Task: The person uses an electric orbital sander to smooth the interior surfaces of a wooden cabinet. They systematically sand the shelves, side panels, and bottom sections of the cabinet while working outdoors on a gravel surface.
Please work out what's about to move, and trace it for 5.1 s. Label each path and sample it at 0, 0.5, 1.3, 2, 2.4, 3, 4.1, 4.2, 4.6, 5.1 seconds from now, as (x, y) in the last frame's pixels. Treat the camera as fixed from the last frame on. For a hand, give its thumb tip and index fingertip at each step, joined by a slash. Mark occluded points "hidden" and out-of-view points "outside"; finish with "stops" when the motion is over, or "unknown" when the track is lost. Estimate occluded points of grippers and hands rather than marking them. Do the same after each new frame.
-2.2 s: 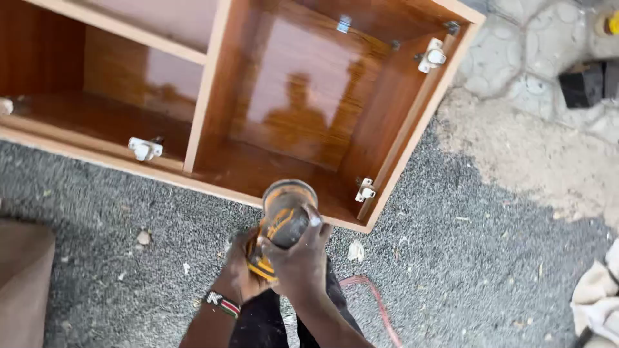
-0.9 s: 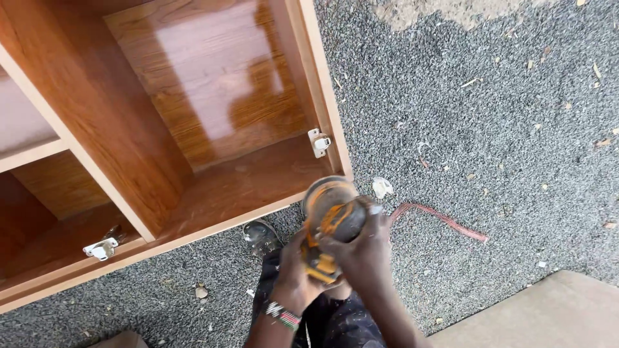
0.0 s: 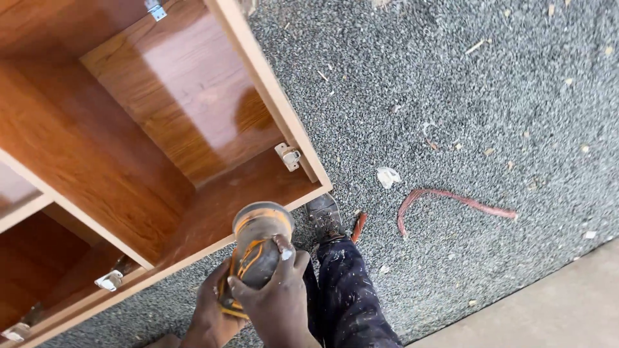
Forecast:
orange and black orbital sander: (256, 251) (334, 221) (351, 218) (284, 245) (304, 220) (122, 317) (277, 243) (309, 223) (258, 257) (304, 234)
left hand: (230, 260)/(244, 266) (302, 219)/(319, 227) (325, 218)/(339, 213) (278, 253)/(292, 244) (303, 230)/(322, 227) (149, 325)/(153, 330) (273, 254)/(294, 246) (303, 232)/(322, 232) (254, 269)/(272, 263) (286, 235)/(304, 241)
right hand: (230, 283)/(279, 238) (332, 243)/(378, 218) (359, 236)/(386, 218) (266, 287)/(289, 233) (295, 247)/(306, 183) outside/(99, 294) (260, 281)/(288, 228) (290, 256)/(318, 205) (237, 297)/(265, 252) (298, 265)/(333, 234)

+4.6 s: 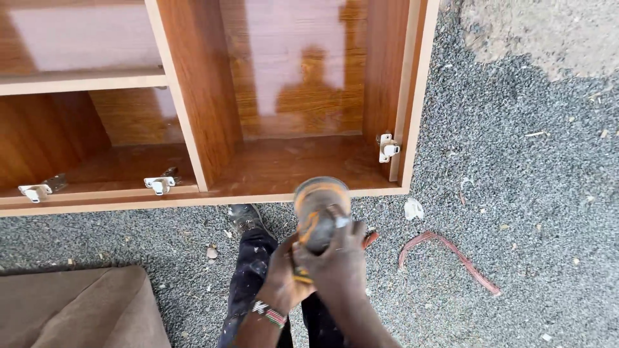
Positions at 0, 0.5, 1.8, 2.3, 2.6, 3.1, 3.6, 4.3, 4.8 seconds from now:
orange and black orbital sander: (318, 220) (376, 218) (265, 221) (316, 220) (370, 217) (310, 225) (154, 231) (209, 236) (183, 236)
left hand: (303, 232)/(321, 233) (349, 212)/(366, 225) (256, 229)/(265, 242) (303, 221)/(306, 237) (349, 224)/(363, 233) (293, 231)/(316, 238) (151, 247)/(177, 240) (192, 232)/(204, 240) (170, 236)/(182, 238)
right hand: (295, 248)/(334, 218) (369, 242)/(411, 227) (247, 244)/(284, 212) (293, 243)/(340, 212) (355, 241)/(396, 206) (289, 249)/(328, 208) (118, 266)/(144, 217) (189, 269)/(238, 244) (155, 265)/(197, 235)

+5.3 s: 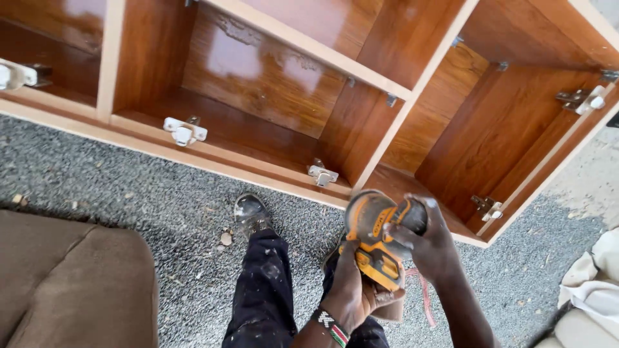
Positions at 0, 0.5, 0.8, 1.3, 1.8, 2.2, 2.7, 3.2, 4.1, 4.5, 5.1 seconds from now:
orange and black orbital sander: (380, 232) (292, 223) (373, 241) (308, 231) (379, 234) (232, 212) (333, 230) (199, 189) (177, 174) (292, 217) (277, 217)
brown piece of sandpaper: (390, 305) (379, 305) (374, 304) hidden hidden hidden hidden (244, 260) (214, 248) hidden hidden
left hand: (355, 238)/(390, 250) (270, 240)/(301, 240) (351, 245)/(366, 256) (285, 242)/(306, 245) (353, 233)/(371, 240) (213, 228)/(235, 227) (315, 234)/(332, 247) (192, 205)/(220, 197) (173, 174)/(197, 185) (277, 215)/(292, 220) (262, 203)/(250, 220)
right hand: (390, 232)/(405, 201) (272, 245)/(308, 214) (363, 259)/(401, 231) (291, 259)/(323, 226) (376, 257)/(411, 238) (194, 242)/(243, 211) (334, 244)/(363, 213) (181, 190)/(204, 146) (130, 205)/(192, 152) (273, 249)/(327, 216) (268, 251)/(303, 228)

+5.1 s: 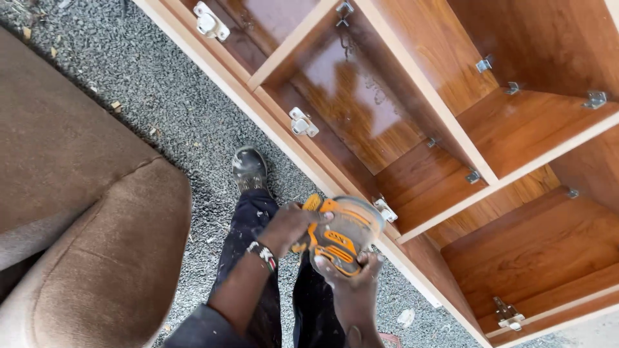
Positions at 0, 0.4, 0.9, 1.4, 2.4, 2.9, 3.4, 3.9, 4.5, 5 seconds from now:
orange and black orbital sander: (340, 235) (238, 134) (304, 192) (220, 95) (224, 111) (274, 183) (222, 146) (293, 190) (290, 201) (264, 165)
brown piece of sandpaper: hidden hidden hidden (249, 181) (237, 192) (219, 203) (201, 213) hidden hidden hidden
left hand: (331, 217)/(316, 226) (229, 121)/(226, 133) (296, 187)/(311, 199) (223, 109)/(250, 133) (216, 133)/(234, 128) (259, 183)/(273, 201) (202, 154)/(215, 164) (276, 186)/(288, 206) (268, 198)/(278, 217) (245, 167)/(264, 180)
right hand: (323, 261)/(357, 255) (204, 144)/(256, 146) (281, 191)/(324, 186) (162, 81)/(223, 60) (195, 91)/(248, 88) (258, 174)/(312, 174) (195, 142)/(249, 136) (287, 189)/(333, 187) (280, 211)/(322, 209) (233, 170)/(295, 157)

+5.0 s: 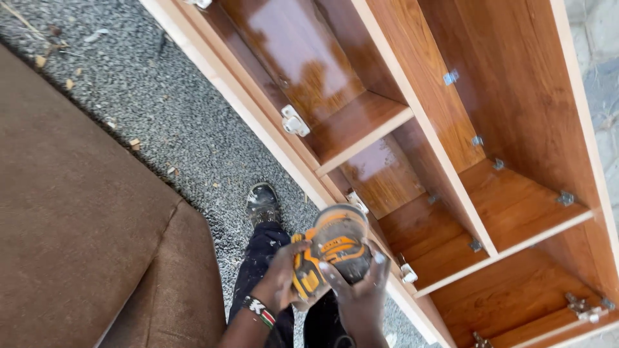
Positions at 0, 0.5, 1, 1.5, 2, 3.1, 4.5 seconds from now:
orange and black orbital sander: (334, 249) (253, 132) (309, 218) (210, 107) (289, 205) (305, 225) (353, 270)
brown piece of sandpaper: hidden (257, 205) (246, 195) (234, 186) hidden hidden hidden
left hand: (308, 244)/(324, 255) (239, 132)/(257, 153) (285, 214)/(300, 226) (195, 121)/(209, 119) (271, 210)/(284, 218) (275, 222)/(284, 232) (322, 251)/(336, 260)
right hand: (324, 266)/(364, 246) (217, 130)/(280, 101) (298, 231)/(345, 210) (161, 117)/(219, 86) (257, 233)/(284, 195) (309, 239)/(332, 214) (374, 289)/(385, 269)

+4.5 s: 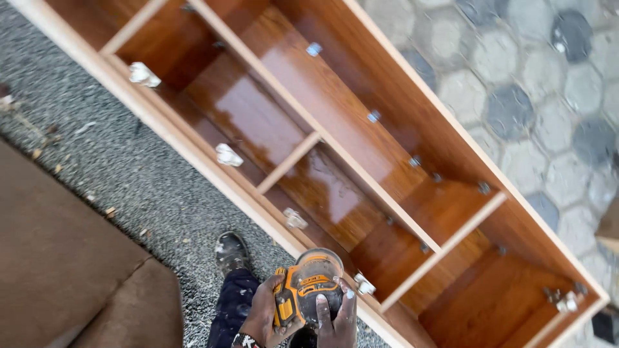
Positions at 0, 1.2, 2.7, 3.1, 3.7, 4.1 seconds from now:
orange and black orbital sander: (309, 287) (491, 263) (526, 216) (435, 136) (390, 76) outside
brown piece of sandpaper: hidden hidden (498, 269) (403, 188) (366, 137) (291, 26)
left hand: (281, 276)/(296, 284) (456, 250)/(464, 256) (485, 216)/(498, 227) (399, 134)/(407, 149) (356, 81)/(356, 95) (307, 3)/outside
right hand: (323, 295)/(337, 279) (489, 276)/(533, 277) (526, 220)/(574, 206) (427, 131)/(478, 126) (371, 69)/(424, 57) outside

